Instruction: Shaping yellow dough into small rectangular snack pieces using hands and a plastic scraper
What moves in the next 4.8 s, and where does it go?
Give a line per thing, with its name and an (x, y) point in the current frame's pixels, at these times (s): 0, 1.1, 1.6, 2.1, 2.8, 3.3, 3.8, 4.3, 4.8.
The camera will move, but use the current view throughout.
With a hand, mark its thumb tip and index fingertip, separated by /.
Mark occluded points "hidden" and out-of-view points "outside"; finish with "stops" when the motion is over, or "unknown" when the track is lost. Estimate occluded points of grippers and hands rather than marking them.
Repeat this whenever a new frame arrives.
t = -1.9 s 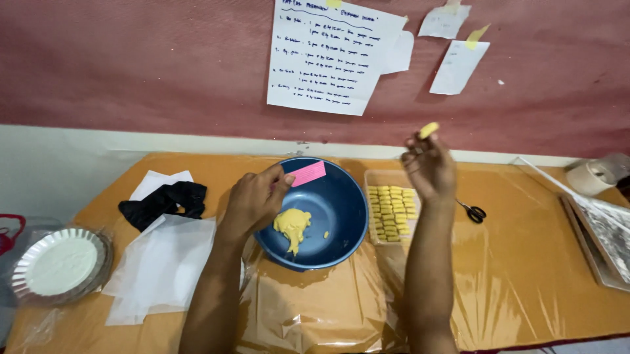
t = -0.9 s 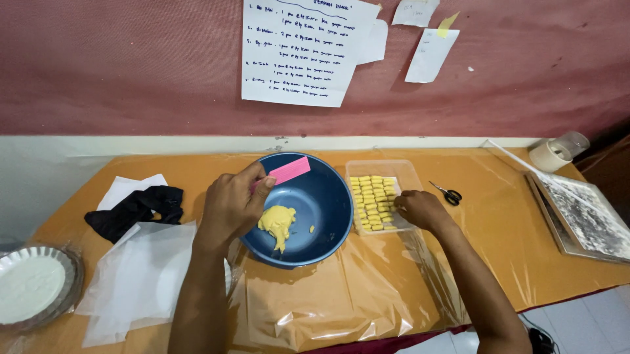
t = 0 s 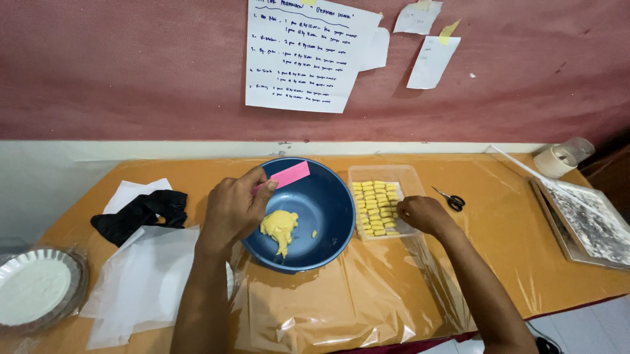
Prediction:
pink ridged plastic scraper: (288, 175) (289, 176) (295, 166) (288, 176) (298, 185) (296, 186) (296, 188) (294, 189) (295, 201)
large yellow dough lump: (280, 227) (280, 227) (280, 227) (282, 230) (284, 233) (287, 230) (291, 229) stops
left hand: (272, 177)/(262, 194) (270, 176)/(262, 195) (281, 175)/(273, 186) (284, 213)/(271, 187) (287, 228)/(280, 196) (287, 227)/(278, 203) (290, 228)/(280, 203) (290, 219)/(276, 202) (275, 215)/(272, 209)
right hand: (401, 217)/(403, 216) (401, 215)/(400, 210) (369, 203)/(367, 195) (296, 232)/(291, 214) (295, 222)/(289, 215) (298, 217)/(295, 210) (303, 211)/(303, 209) (308, 204)/(310, 200) (316, 228)/(316, 229)

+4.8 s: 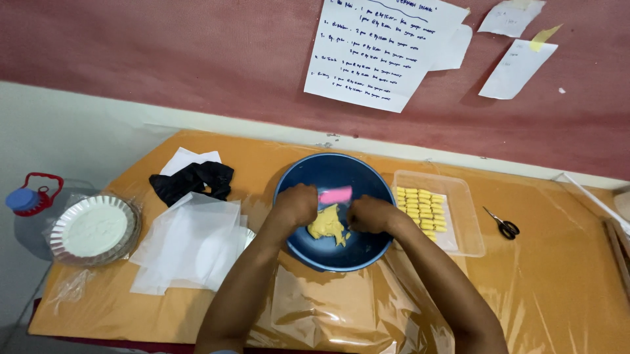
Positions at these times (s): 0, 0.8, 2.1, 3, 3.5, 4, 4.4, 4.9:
pink ridged plastic scraper: (335, 196) (325, 171) (351, 173) (361, 174) (365, 175) (374, 185) stops
small soft yellow dough piece: hidden hidden (344, 183) (351, 181) (355, 183) (369, 191) (370, 195) (364, 193)
left hand: (313, 207)/(311, 200) (317, 186)/(304, 186) (334, 183)/(335, 197) (351, 185)/(338, 199) (345, 179)/(350, 200) (348, 189)/(357, 203) (348, 193)/(356, 206) (347, 187)/(355, 201)
right hand: (351, 227)/(350, 228) (347, 224)/(346, 218) (346, 190)/(345, 188) (376, 179)/(388, 157) (357, 186)/(346, 194) (358, 191)/(348, 200) stops

